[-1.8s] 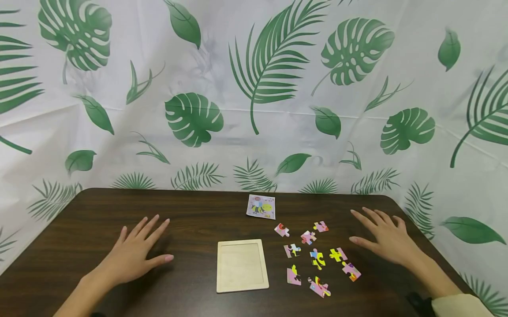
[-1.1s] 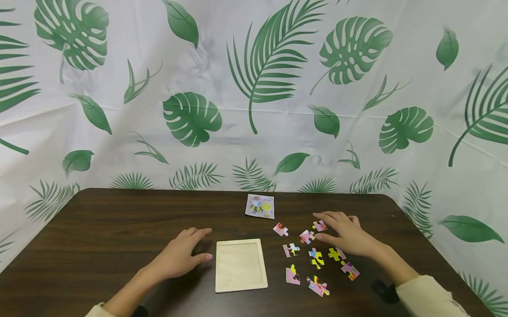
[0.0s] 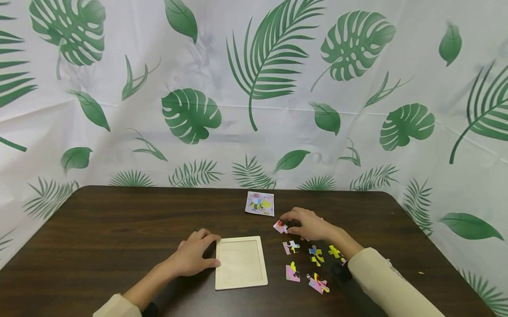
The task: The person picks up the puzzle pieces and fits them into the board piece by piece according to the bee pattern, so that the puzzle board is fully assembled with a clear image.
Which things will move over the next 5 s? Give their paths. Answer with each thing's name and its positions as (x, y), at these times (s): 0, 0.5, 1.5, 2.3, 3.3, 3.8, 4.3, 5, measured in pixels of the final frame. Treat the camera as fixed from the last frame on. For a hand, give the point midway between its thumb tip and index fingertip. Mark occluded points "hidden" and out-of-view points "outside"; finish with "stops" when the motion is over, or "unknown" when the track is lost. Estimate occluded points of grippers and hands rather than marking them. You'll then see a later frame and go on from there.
pink corner puzzle piece with red patch: (280, 227) (281, 228) (282, 228) (282, 234) (274, 230) (245, 239) (227, 251) (225, 250)
right hand: (287, 225) (285, 225) (287, 229) (288, 235) (281, 232) (253, 240) (236, 251) (233, 251)

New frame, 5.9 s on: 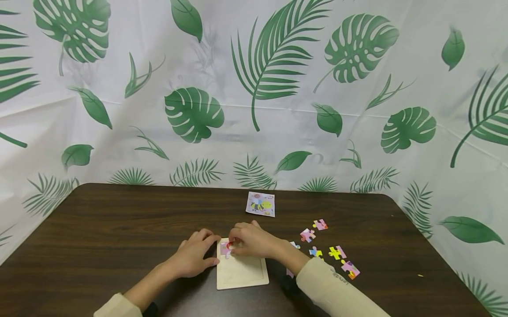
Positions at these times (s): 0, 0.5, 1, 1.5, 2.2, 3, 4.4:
pink edge puzzle piece with red and blue marks: (307, 235) (307, 235) (307, 235) (307, 235) (308, 236) (305, 234) (254, 242)
right hand: (234, 249) (240, 245) (272, 233) (308, 229) (311, 234) (311, 234) (262, 242)

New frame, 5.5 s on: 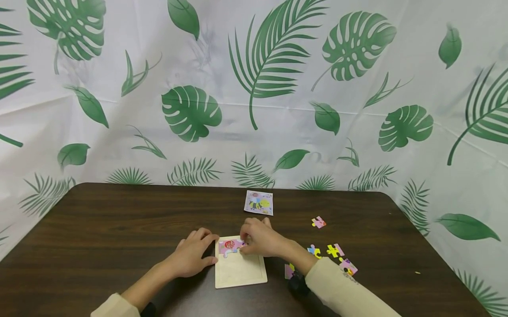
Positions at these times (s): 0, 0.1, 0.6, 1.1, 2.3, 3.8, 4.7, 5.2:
right hand: (244, 247) (244, 247) (243, 248) (243, 247) (243, 247) (257, 238) (310, 214) (323, 219)

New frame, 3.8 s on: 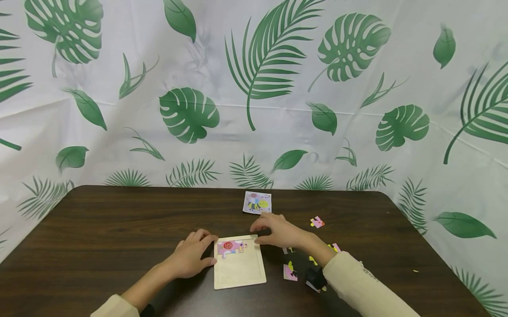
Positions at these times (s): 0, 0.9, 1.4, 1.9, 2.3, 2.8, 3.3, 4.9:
pink corner puzzle piece with yellow tab: (317, 222) (317, 222) (317, 222) (317, 222) (315, 224) (314, 226) (313, 227) (252, 245)
right hand: (255, 238) (308, 214) (322, 219) (320, 222) (318, 225) (320, 227) (318, 229) (257, 245)

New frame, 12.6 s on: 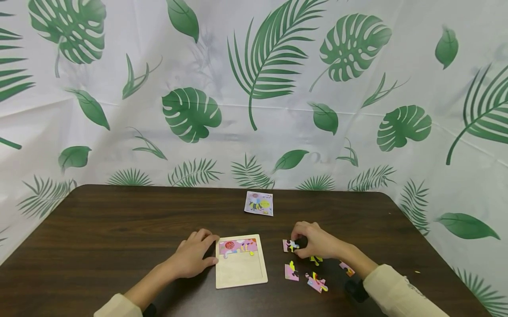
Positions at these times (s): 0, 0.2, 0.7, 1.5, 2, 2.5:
pink, blue and yellow edge puzzle piece: (291, 246) (288, 244) (272, 242) (237, 261) (228, 261) (227, 261)
right hand: (295, 247) (292, 246) (277, 244) (244, 260) (237, 262) (235, 263)

